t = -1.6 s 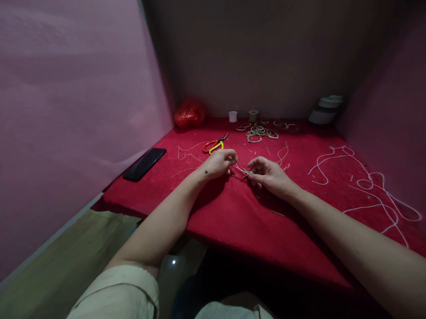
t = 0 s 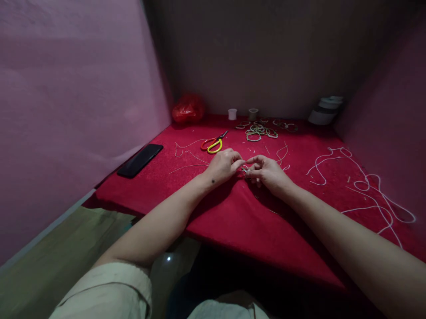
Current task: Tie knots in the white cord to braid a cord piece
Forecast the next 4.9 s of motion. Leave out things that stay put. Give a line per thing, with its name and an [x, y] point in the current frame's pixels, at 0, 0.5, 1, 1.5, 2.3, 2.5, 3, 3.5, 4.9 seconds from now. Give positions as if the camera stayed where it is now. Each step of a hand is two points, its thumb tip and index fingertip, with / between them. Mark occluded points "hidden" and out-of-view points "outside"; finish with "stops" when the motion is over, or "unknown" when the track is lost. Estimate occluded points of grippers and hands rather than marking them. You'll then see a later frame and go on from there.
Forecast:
left hand: [244, 162]/[243, 166] [247, 175]/[245, 179] [213, 167]/[211, 171] [198, 155]/[199, 156] [201, 176]/[196, 181] [226, 169]/[229, 168] [233, 170]/[232, 172] [233, 171]/[232, 172] [222, 172]/[220, 175]
right hand: [244, 174]/[248, 164] [246, 172]/[250, 162] [248, 172]/[250, 164] [249, 176]/[247, 167] [258, 170]/[253, 172] [275, 161]/[269, 161] [272, 165]/[270, 164] [272, 171]/[272, 175] [266, 177]/[268, 181]

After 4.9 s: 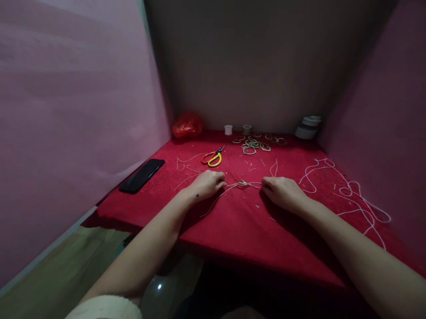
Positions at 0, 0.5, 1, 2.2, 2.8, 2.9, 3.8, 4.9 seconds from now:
left hand: [224, 184]/[222, 187] [224, 213]/[222, 212] [202, 224]/[192, 234] [239, 185]/[239, 184] [230, 188]/[233, 192] [229, 189]/[231, 193] [240, 185]/[237, 188] [239, 183]/[239, 188]
right hand: [265, 187]/[267, 191] [286, 213]/[288, 216] unknown

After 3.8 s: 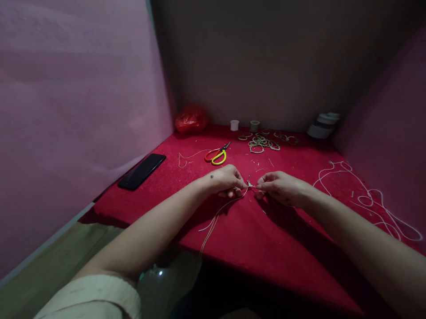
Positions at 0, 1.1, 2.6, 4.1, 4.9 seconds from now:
right hand: [257, 187]/[260, 190] [254, 186]/[253, 191] stops

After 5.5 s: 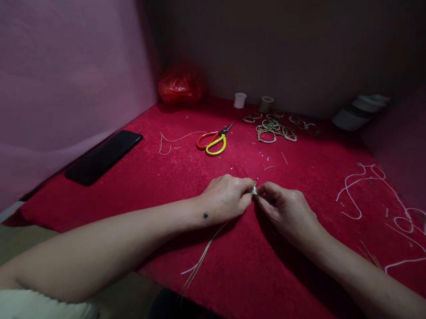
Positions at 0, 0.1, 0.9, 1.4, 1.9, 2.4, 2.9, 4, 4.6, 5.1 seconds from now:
white and tan knotted cord piece: [254, 191] [255, 191] [254, 192] [254, 192] [255, 192] [254, 192] [256, 194] [291, 235] [275, 204] [266, 198]
right hand: [257, 197]/[258, 199] [258, 197]/[259, 202] [261, 198]/[262, 205] [264, 198]/[264, 205] [265, 198]/[262, 204] [263, 196]/[261, 202] [262, 199]/[264, 202] [268, 207]/[263, 216] [276, 197]/[270, 202] [274, 195]/[274, 200]

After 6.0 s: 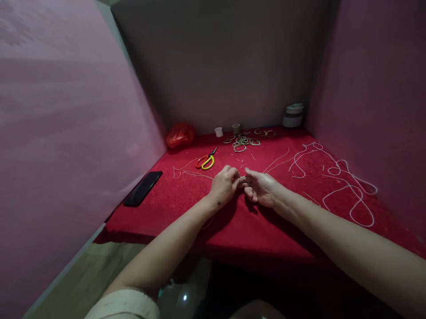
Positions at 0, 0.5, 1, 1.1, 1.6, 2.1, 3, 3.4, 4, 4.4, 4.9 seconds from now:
white and tan knotted cord piece: [242, 180] [237, 180] [235, 180] [235, 180] [234, 181] [233, 179] [233, 181] [233, 180] [235, 177] stops
right hand: [246, 170]/[241, 179] [249, 179]/[246, 180] [256, 178]/[253, 180] [261, 177]/[259, 181] [275, 189]/[277, 193] [247, 180]/[248, 180] [232, 172]/[234, 171] [232, 160]/[237, 160] [239, 157]/[244, 156] [239, 161]/[242, 157] [240, 162]/[237, 159]

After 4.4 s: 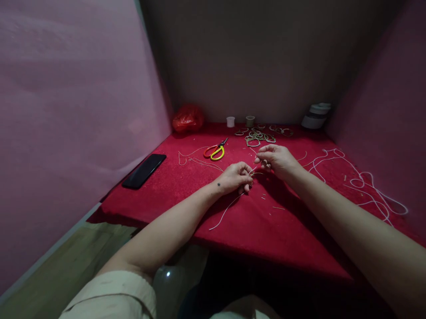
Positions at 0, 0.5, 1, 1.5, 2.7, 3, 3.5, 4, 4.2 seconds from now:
right hand: [257, 156]/[261, 152] [258, 158]/[254, 154] [263, 165]/[256, 160] [260, 159]/[255, 159] [250, 165]/[251, 163] [250, 169]/[254, 168] [251, 170]/[252, 167] [251, 173]/[251, 168] [252, 174]/[251, 168]

